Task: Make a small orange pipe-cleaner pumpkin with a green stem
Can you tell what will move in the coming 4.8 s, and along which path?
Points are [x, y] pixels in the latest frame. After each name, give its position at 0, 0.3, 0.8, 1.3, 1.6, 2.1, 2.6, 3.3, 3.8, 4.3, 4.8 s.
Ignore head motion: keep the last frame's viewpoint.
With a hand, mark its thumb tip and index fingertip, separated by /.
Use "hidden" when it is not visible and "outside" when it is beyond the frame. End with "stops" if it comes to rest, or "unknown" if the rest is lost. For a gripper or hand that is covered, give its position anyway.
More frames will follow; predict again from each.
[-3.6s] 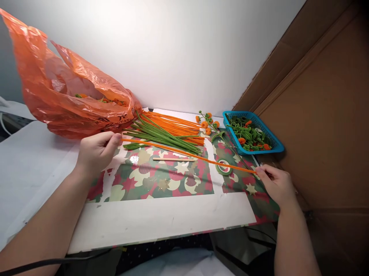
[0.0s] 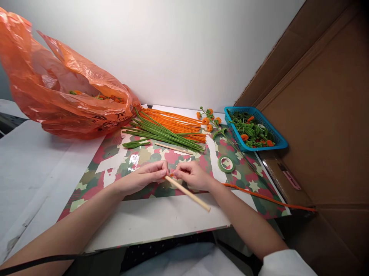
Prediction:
orange pipe cleaner: [232, 186] [236, 191] [238, 195] [233, 193] [231, 193] [232, 195] [246, 204] [172, 169] [169, 166] [167, 167] [165, 181]
round wooden stick: [186, 192] [189, 192] [186, 188] [184, 166] [187, 164] [188, 170] [187, 194] [180, 163] [182, 161] [187, 161] [190, 189]
left hand: [169, 170]/[163, 178] [171, 174]/[166, 181] [170, 173]/[169, 176] [169, 162]/[169, 165] [168, 161]/[166, 162] [167, 163]/[163, 164] [168, 174]/[165, 175] [167, 167]/[170, 167] [166, 163]/[169, 162] [165, 161]/[165, 164] [168, 176]/[162, 180]
right hand: [172, 174]/[178, 181] [172, 168]/[179, 176] [174, 167]/[177, 176] [171, 173]/[169, 176] [169, 175]/[167, 180] [168, 175]/[170, 182] [169, 178]/[174, 180] [175, 169]/[172, 173] [173, 171]/[167, 169] [171, 174]/[168, 173] [168, 183]/[177, 184]

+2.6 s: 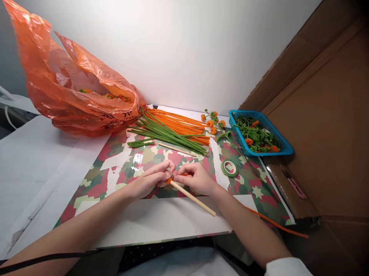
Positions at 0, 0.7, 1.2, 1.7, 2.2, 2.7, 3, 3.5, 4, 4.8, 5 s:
orange pipe cleaner: [251, 210] [175, 170] [172, 167] [171, 168] [169, 182] [186, 176] [186, 173] [237, 195] [237, 195] [234, 198] [236, 198]
round wooden stick: [190, 196] [183, 164] [186, 163] [190, 163] [193, 192] [186, 188] [177, 175] [179, 167] [182, 164] [188, 158] [188, 158]
left hand: [172, 175]/[168, 176] [171, 168]/[173, 168] [169, 164]/[172, 163] [169, 162]/[169, 164] [171, 177]/[166, 181] [173, 177]/[168, 184] [172, 169]/[173, 173] [170, 166]/[174, 165] [170, 169]/[169, 174] [171, 164]/[171, 175] [172, 163]/[170, 176]
right hand: [172, 179]/[177, 181] [179, 170]/[175, 175] [176, 172]/[170, 170] [174, 175]/[171, 174] [171, 184]/[180, 186] [175, 179]/[180, 182] [179, 173]/[179, 178] [178, 171]/[174, 174] [177, 172]/[173, 174] [177, 165]/[177, 165] [176, 166]/[176, 167]

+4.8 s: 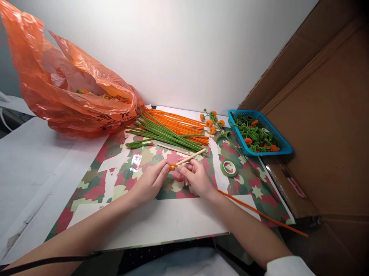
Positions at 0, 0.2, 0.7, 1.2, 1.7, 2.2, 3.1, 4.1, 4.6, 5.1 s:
orange pipe cleaner: [234, 199] [236, 199] [240, 201] [239, 200] [241, 201] [241, 201] [235, 195] [238, 198] [241, 201] [252, 208]
round wooden stick: [187, 159] [187, 159] [188, 162] [190, 165] [191, 164] [191, 166] [193, 169] [192, 165] [189, 162] [187, 155]
left hand: [170, 165]/[170, 176] [171, 164]/[169, 177] [172, 165]/[171, 176] [172, 165]/[178, 163] [169, 171]/[170, 174] [174, 170]/[170, 168] [174, 171]/[167, 173] [170, 173]/[172, 175] [175, 174]/[171, 184] [175, 172]/[167, 183]
right hand: [176, 166]/[176, 166] [175, 168]/[175, 168] [175, 172]/[171, 168] [172, 175]/[173, 170] [179, 167]/[177, 167] [176, 172]/[177, 170] [174, 175]/[175, 172] [176, 171]/[179, 169] [174, 176]/[175, 171] [177, 172]/[173, 169]

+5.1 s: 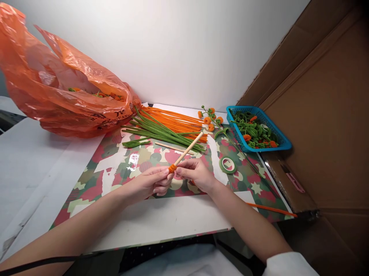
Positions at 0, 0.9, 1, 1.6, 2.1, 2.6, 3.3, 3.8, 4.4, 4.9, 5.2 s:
orange pipe cleaner: [251, 205] [253, 208] [252, 207] [253, 207] [252, 207] [258, 212] [173, 181] [226, 170] [218, 162] [175, 164] [169, 175]
round wooden stick: [184, 153] [185, 161] [185, 160] [186, 160] [188, 159] [190, 162] [192, 186] [189, 182] [182, 164] [183, 155] [190, 172]
left hand: [172, 170]/[165, 182] [169, 178]/[167, 187] [168, 177]/[165, 186] [169, 176]/[166, 184] [171, 173]/[167, 184] [168, 173]/[158, 183] [163, 186]/[150, 186] [166, 182]/[152, 191] [165, 170]/[157, 180] [162, 165]/[153, 174] [162, 175]/[149, 183]
right hand: [175, 171]/[171, 168] [171, 174]/[172, 171] [172, 172]/[172, 170] [172, 172]/[172, 169] [171, 171]/[171, 170] [172, 174]/[172, 172] [177, 176]/[178, 179] [182, 168]/[184, 172] [180, 168]/[181, 172] [179, 170]/[180, 176] [174, 182]/[179, 183]

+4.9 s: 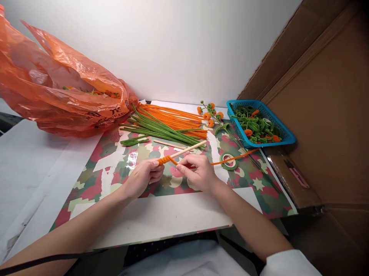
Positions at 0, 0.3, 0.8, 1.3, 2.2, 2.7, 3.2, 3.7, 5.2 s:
orange pipe cleaner: [174, 162] [168, 173] [169, 183] [170, 182] [172, 162] [169, 160] [169, 176] [174, 186] [169, 160]
round wooden stick: [182, 152] [189, 170] [192, 186] [187, 184] [183, 157] [183, 154] [189, 174] [192, 187] [182, 155]
left hand: [161, 163]/[152, 172] [161, 173]/[147, 181] [160, 185]/[149, 185] [161, 181]/[147, 189] [165, 166]/[156, 177] [162, 165]/[152, 172] [161, 177]/[148, 184] [165, 186]/[150, 193] [161, 165]/[150, 175]
right hand: [178, 167]/[179, 173] [172, 180]/[178, 181] [174, 183]/[178, 181] [177, 175]/[179, 177] [180, 163]/[178, 167] [177, 165]/[173, 166] [175, 179]/[180, 181] [179, 177]/[182, 177] [176, 167]/[177, 170]

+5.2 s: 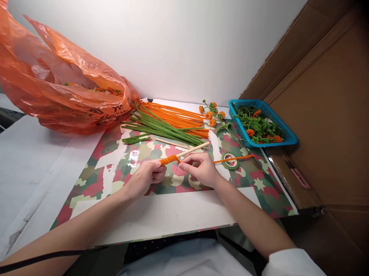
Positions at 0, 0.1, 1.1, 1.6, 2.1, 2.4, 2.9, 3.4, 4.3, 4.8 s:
orange pipe cleaner: [171, 159] [171, 165] [175, 176] [173, 158] [170, 163] [171, 175] [173, 178] [175, 162] [171, 160] [173, 180]
round wooden stick: [184, 153] [188, 161] [186, 175] [183, 154] [186, 159] [189, 176] [189, 180] [185, 159] [185, 156] [190, 183]
left hand: [163, 164]/[151, 173] [163, 168]/[150, 177] [166, 178]/[156, 188] [163, 162]/[155, 174] [160, 165]/[148, 174] [161, 175]/[147, 180] [162, 177]/[149, 184] [165, 165]/[157, 177] [161, 163]/[149, 174] [161, 178]/[148, 181]
right hand: [178, 166]/[178, 168] [177, 173]/[179, 173] [182, 169]/[185, 169] [182, 161]/[181, 164] [177, 169]/[177, 169] [178, 182]/[182, 179] [182, 173]/[183, 172] [185, 160]/[185, 164] [177, 165]/[178, 165] [182, 188]/[183, 187]

